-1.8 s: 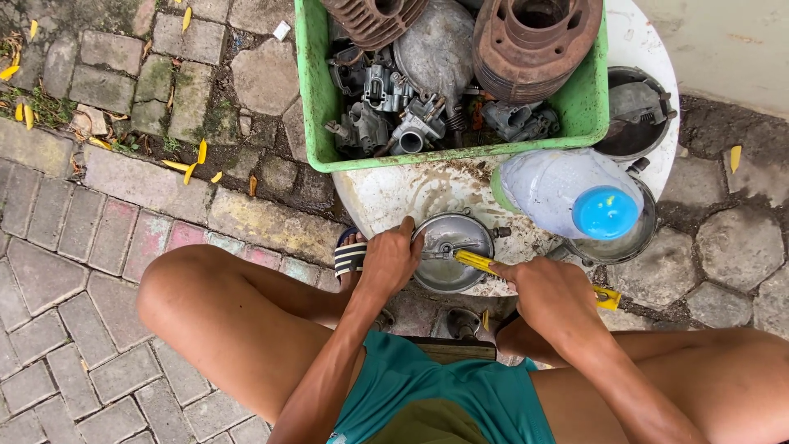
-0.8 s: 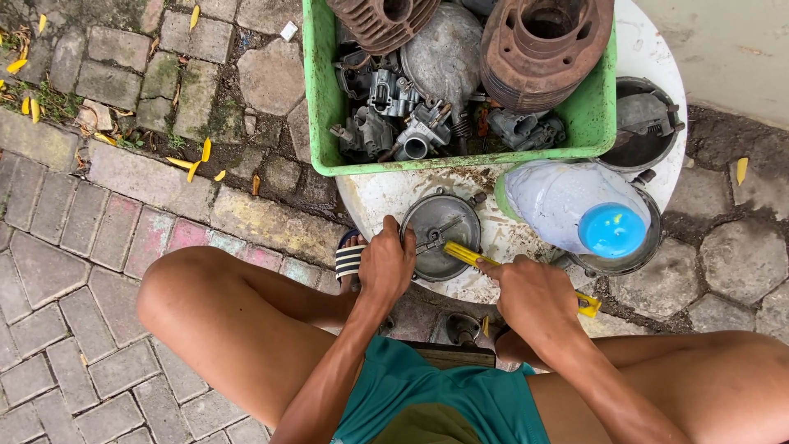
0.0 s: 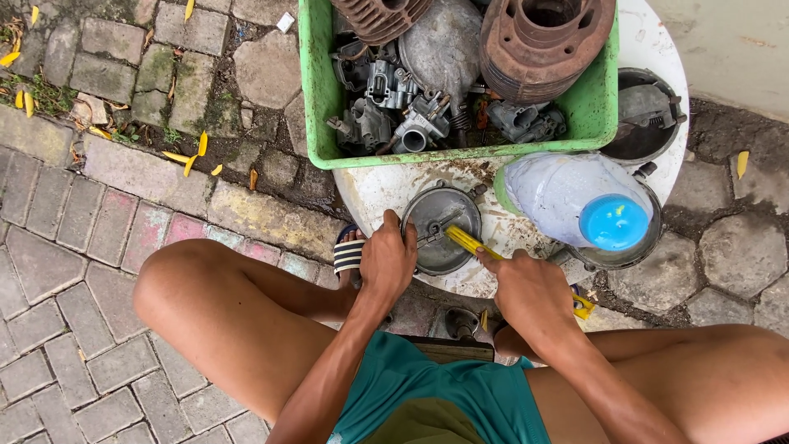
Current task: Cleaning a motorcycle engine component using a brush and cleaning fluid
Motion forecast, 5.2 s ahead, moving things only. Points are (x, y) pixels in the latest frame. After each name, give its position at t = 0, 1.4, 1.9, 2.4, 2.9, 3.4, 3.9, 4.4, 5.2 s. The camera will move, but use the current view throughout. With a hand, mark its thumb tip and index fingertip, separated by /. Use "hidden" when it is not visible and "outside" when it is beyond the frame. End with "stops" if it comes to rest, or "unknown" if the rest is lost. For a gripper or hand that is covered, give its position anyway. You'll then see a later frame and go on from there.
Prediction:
round grey metal engine cover with stem: (440, 231) (446, 232) (446, 232) (437, 230) (438, 230) (440, 231) (450, 230) stops
yellow wire brush: (483, 252) (491, 256) (489, 259) (487, 246) (491, 244) (491, 243) (487, 261) (498, 256) (499, 250)
left hand: (410, 227)/(399, 227) (413, 232)/(405, 234) (412, 232)/(405, 235) (423, 247)/(390, 245) (406, 259)/(392, 286) (427, 254)/(417, 286) (438, 255)/(398, 273) (441, 262)/(414, 283) (438, 258)/(412, 282)
right hand: (512, 280)/(484, 264) (517, 280)/(498, 283) (516, 277)/(491, 276) (514, 272)/(491, 262) (499, 267)/(489, 258) (509, 265)/(494, 257) (515, 290)/(492, 257) (520, 287)/(504, 280) (523, 280)/(505, 277)

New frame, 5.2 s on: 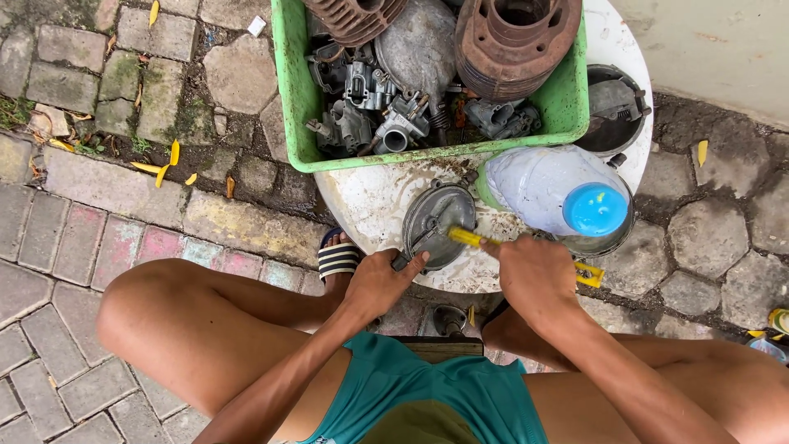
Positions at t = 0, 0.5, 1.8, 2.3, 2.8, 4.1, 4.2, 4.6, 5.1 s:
yellow wire brush: (486, 244) (482, 257) (478, 259) (478, 251) (479, 256) (484, 260) (489, 241) (486, 243) (471, 271)
right hand: (510, 272)/(492, 271) (510, 269)/(488, 269) (500, 280)/(489, 284) (502, 278)/(484, 272) (496, 277)/(486, 278) (510, 277)/(493, 278) (512, 262)/(492, 261) (503, 261)/(491, 258) (492, 289)/(480, 294)

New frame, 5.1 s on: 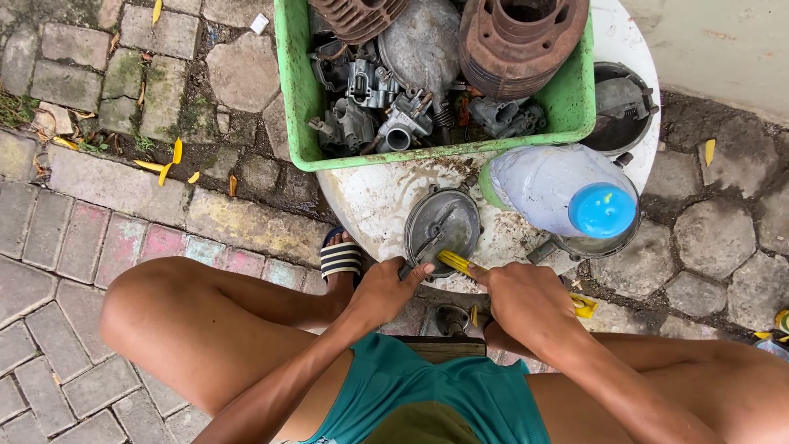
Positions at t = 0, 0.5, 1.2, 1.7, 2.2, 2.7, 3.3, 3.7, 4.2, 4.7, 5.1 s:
round grey metal engine cover with stem: (441, 232) (441, 231) (440, 231) (439, 234) (438, 233) (440, 236) (450, 243) (448, 241) (447, 236) (456, 245) (455, 248)
yellow wire brush: (475, 270) (490, 244) (493, 229) (488, 248) (485, 256) (484, 224) (478, 230) (445, 257) (460, 257) (459, 254) (477, 237)
left hand: (430, 262)/(405, 276) (431, 263)/(406, 282) (431, 265)/(407, 283) (430, 264)/(407, 279) (420, 265)/(410, 294) (427, 266)/(424, 295) (438, 280)/(437, 304) (436, 279)/(437, 304) (431, 271)/(427, 296) (439, 280)/(436, 306) (439, 283)/(439, 308)
right hand: (496, 289)/(483, 293) (508, 264)/(493, 260) (515, 248)/(493, 241) (509, 269)/(499, 273) (497, 267)/(488, 267) (498, 245)/(488, 232) (491, 255)/(476, 241) (472, 274)/(455, 263) (491, 276)/(468, 269) (488, 273)/(466, 266) (498, 266)/(479, 259)

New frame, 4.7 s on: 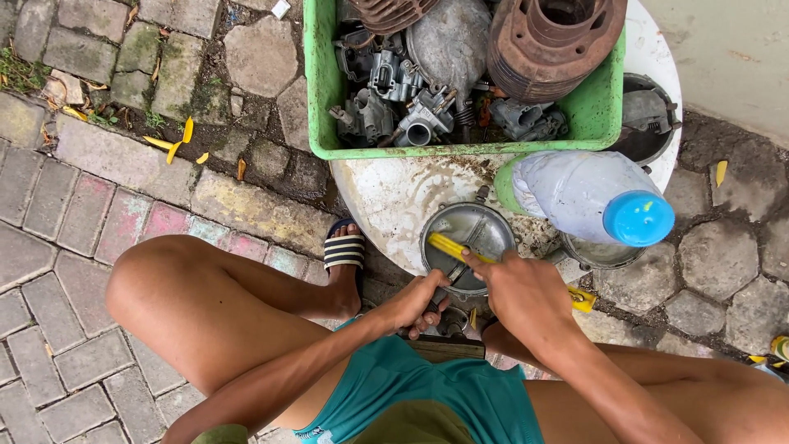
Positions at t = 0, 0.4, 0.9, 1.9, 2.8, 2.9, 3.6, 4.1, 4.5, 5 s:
round grey metal engine cover with stem: (467, 247) (466, 249) (467, 251) (468, 253) (455, 243) (450, 244) (458, 243) stops
yellow wire brush: (472, 255) (491, 239) (482, 260) (480, 268) (485, 250) (476, 256) (503, 259) (493, 278) (481, 290) (504, 274)
left hand: (448, 280)/(443, 306) (448, 283)/(446, 308) (451, 283)/(446, 309) (450, 285)/(438, 309) (413, 295)/(412, 254) (407, 266)/(408, 248) (415, 248)/(418, 248) stops
right hand: (501, 276)/(478, 267) (511, 270)/(491, 261) (502, 267)/(487, 264) (498, 271)/(480, 273) (485, 272)/(477, 243) (477, 275)/(471, 247) (532, 282)/(504, 255) (513, 293)/(501, 291) (495, 300)/(487, 292) (518, 298)/(512, 296)

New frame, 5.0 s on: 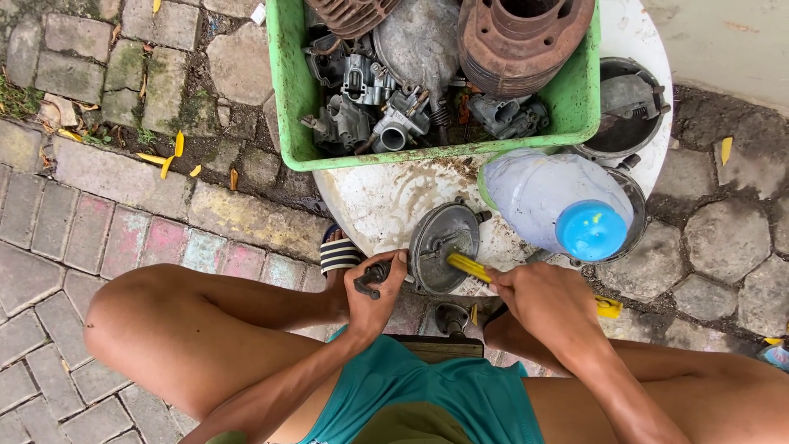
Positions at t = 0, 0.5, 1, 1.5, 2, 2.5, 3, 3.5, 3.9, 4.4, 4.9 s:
yellow wire brush: (487, 274) (492, 255) (485, 276) (491, 267) (490, 266) (487, 260) (494, 255) (483, 272) (468, 284) (481, 273) (491, 261)
left hand: (401, 254)/(404, 254) (401, 250)/(405, 254) (401, 250)/(405, 255) (399, 247)/(404, 252) (394, 240)/(396, 248) (395, 237)/(396, 243) (397, 233)/(403, 239) stops
right hand: (500, 298)/(496, 296) (509, 279)/(502, 285) (506, 294)/(499, 298) (506, 290)/(500, 290) (502, 289)/(496, 287) (499, 275)/(493, 274) (500, 274)/(494, 270) (489, 288)/(481, 284) (490, 291)/(481, 288) (498, 288)/(491, 290) (504, 281)/(506, 298)

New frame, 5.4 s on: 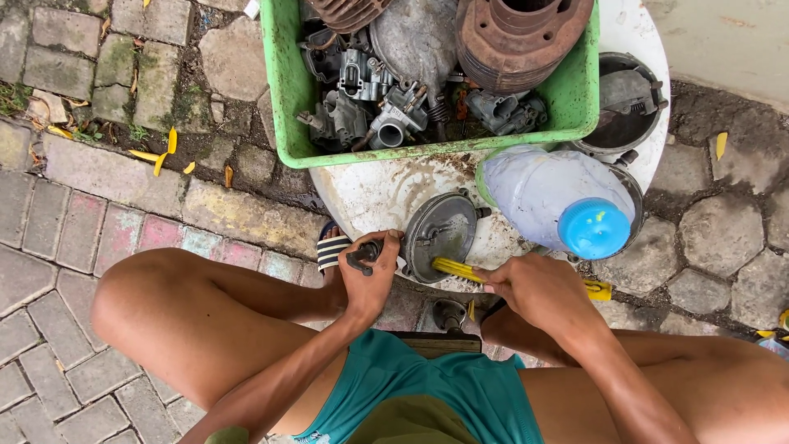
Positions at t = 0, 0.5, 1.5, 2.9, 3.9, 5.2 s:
yellow wire brush: (478, 274) (466, 287) (489, 252) (466, 273) (478, 275) (476, 273)
right hand: (496, 281)/(484, 282) (484, 296)/(475, 292) (506, 274)/(493, 268) (479, 288)/(467, 280) (489, 287)/(476, 279) (493, 287)/(481, 288)

